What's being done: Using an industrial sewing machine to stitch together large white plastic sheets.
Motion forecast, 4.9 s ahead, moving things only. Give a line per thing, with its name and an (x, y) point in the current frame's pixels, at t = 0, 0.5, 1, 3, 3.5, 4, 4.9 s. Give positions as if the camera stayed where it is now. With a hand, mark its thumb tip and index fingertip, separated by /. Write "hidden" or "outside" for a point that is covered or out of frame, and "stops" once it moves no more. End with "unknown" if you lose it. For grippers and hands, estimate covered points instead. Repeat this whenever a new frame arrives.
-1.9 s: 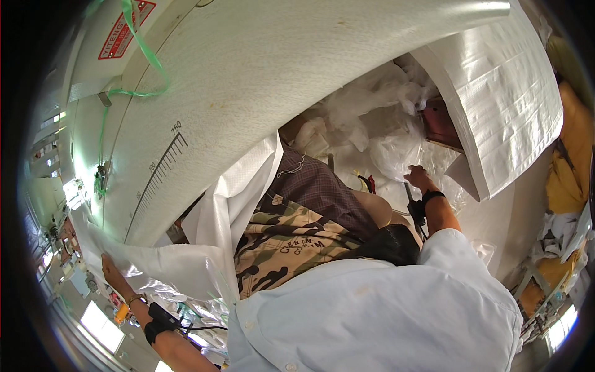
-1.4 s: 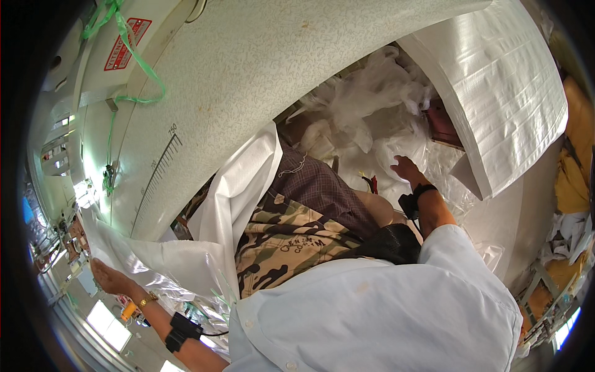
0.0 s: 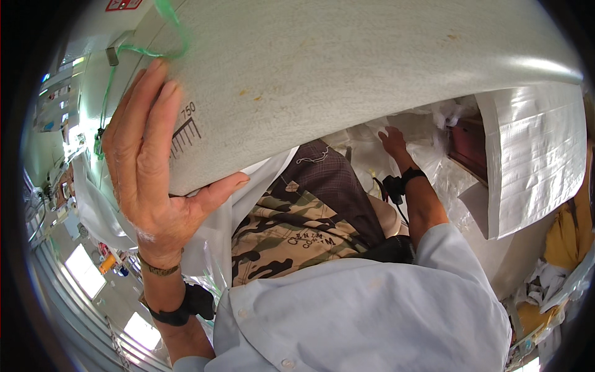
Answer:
translucent thin plastic sheet: (367, 139) (419, 124) (306, 229) (190, 276) (167, 353) (165, 296) (133, 333)
left hand: (241, 170)/(174, 82) (241, 164)/(184, 85) (318, 260)/(225, 76) (96, 297)/(80, 296) (115, 351)/(107, 333) (98, 315)/(90, 320) (122, 291)/(126, 283)
right hand: (379, 133)/(385, 129) (448, 127)/(429, 136) unknown

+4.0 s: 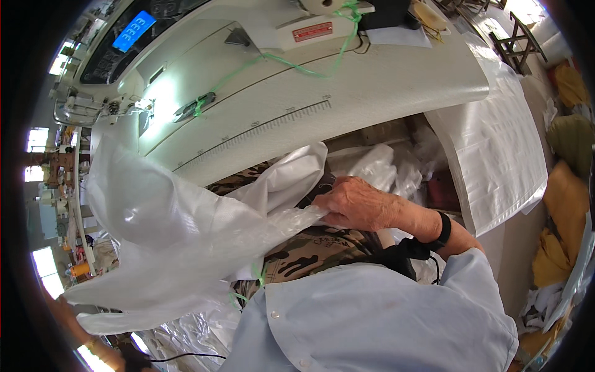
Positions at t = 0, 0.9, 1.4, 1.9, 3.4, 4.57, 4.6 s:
translucent thin plastic sheet: (186, 270) (173, 259) (201, 217) (190, 226) (198, 242) (182, 254) (181, 253)
right hand: (325, 221)/(326, 208) (235, 169)/(221, 191) (195, 210)/(160, 157) (199, 149)/(183, 145) (261, 199)/(255, 180) (195, 205)/(182, 213) (195, 203)/(182, 210)

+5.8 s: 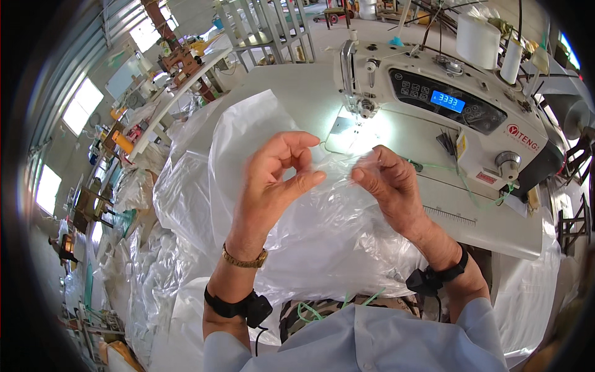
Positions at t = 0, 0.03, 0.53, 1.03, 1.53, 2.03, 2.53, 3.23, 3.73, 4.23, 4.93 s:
translucent thin plastic sheet: (330, 237) (329, 238) (327, 244) (320, 248) (314, 249) (310, 253) (313, 243) (295, 231) (254, 223) (192, 227) (275, 230)
left hand: (324, 173)/(315, 145) (324, 174)/(317, 147) (324, 165)/(318, 165) (327, 172)/(310, 166) (306, 147)/(317, 160) (308, 155)/(309, 155) (283, 134)/(297, 155) (205, 92)/(213, 100) (108, 77)/(113, 79) (75, 48)/(83, 44) (239, 80)/(242, 88)
right hand: (354, 177)/(357, 174) (354, 176)/(357, 172) (353, 174)/(346, 163) (352, 164)/(353, 175) (357, 150)/(352, 156) (341, 171)/(357, 147) (350, 164)/(353, 162) (422, 300)/(427, 293) (448, 311)/(450, 305) (294, 303)/(284, 285) (309, 195)/(300, 172)

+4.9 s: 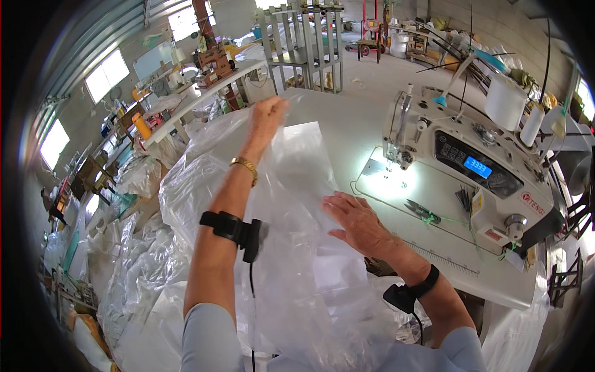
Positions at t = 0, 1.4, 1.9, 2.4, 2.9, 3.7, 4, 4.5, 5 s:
translucent thin plastic sheet: (293, 256) (311, 267) (316, 293) (334, 275) (344, 276) (345, 283) (334, 289) (329, 288) (345, 282)
white woven plastic sheet: (302, 191) (331, 210) (369, 216) (339, 237) (356, 247) (346, 257) (332, 264) (325, 263) (343, 255)
left hand: (286, 101)/(286, 110) (331, 127)/(326, 124) (377, 129)/(377, 116) (354, 121)/(356, 105) (376, 143)/(375, 129) (385, 152)/(386, 146) (397, 165)/(383, 166) (383, 145)/(373, 152) (377, 143)/(371, 155)
right hand: (335, 230)/(331, 206) (373, 275)/(369, 259) (313, 242)/(310, 219) (375, 279)/(384, 274) (399, 205)/(404, 189) (401, 179)/(408, 184) (402, 180)/(411, 183) (377, 201)/(380, 211) (405, 196)/(404, 167)

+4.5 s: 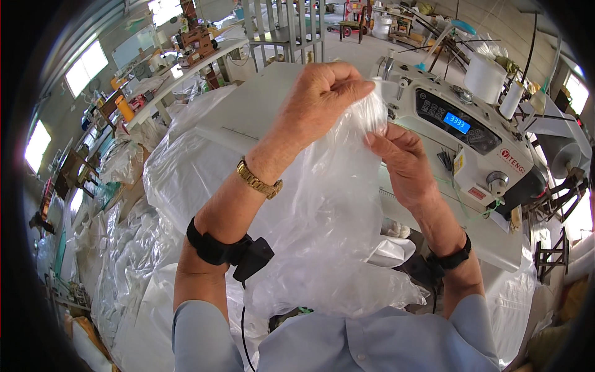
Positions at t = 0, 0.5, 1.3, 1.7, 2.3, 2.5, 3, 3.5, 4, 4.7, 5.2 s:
translucent thin plastic sheet: (325, 228) (342, 218) (346, 225) (337, 232) (338, 234) (337, 235) (340, 229) (334, 233) (326, 229) (332, 225) (334, 224)
white woven plastic sheet: (321, 200) (337, 187) (342, 199) (332, 207) (334, 204) (333, 206) (333, 197) (331, 200) (329, 200) (332, 191) (332, 190)
left hand: (369, 89)/(361, 98) (365, 87)/(359, 99) (378, 107)/(372, 116) (379, 114)/(376, 127) (370, 141)/(360, 148) (369, 144)/(362, 148) (365, 144)/(359, 141) (369, 170)/(369, 148) (364, 168)/(363, 147) (368, 165)/(368, 144) (366, 159)/(364, 144)
right hand: (366, 139)/(369, 149) (392, 130)/(389, 112) (381, 144)/(388, 124) (382, 161)/(384, 126) (378, 180)/(373, 162) (385, 157)/(382, 154) (373, 158)/(373, 155) (371, 157)/(370, 152) (370, 153)/(370, 152) (370, 153)/(371, 148) (372, 155)/(374, 151)

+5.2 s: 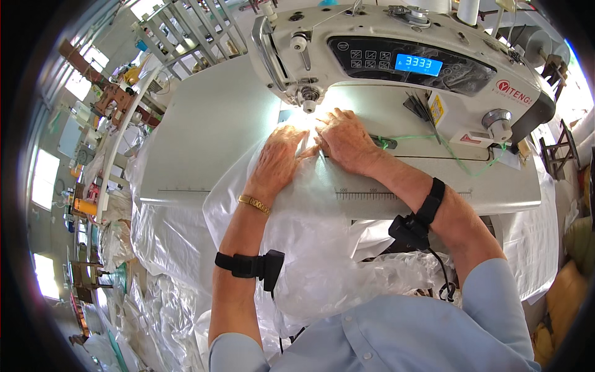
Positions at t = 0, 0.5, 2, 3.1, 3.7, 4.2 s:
translucent thin plastic sheet: (311, 242) (304, 240) (257, 271) (255, 264) (258, 266) (256, 270)
white woven plastic sheet: (288, 214) (288, 226) (260, 305) (260, 305) (260, 305) (293, 267)
left hand: (314, 150)/(305, 131) (290, 210)/(274, 178) (258, 330)/(263, 324) (312, 303)/(294, 272) (286, 285)/(294, 288) (278, 292)/(284, 294)
right hand: (321, 139)/(322, 131) (319, 137)/(318, 125) (316, 307)/(312, 300) (304, 322)/(297, 315) (299, 289)/(306, 293) (335, 237)/(334, 231)

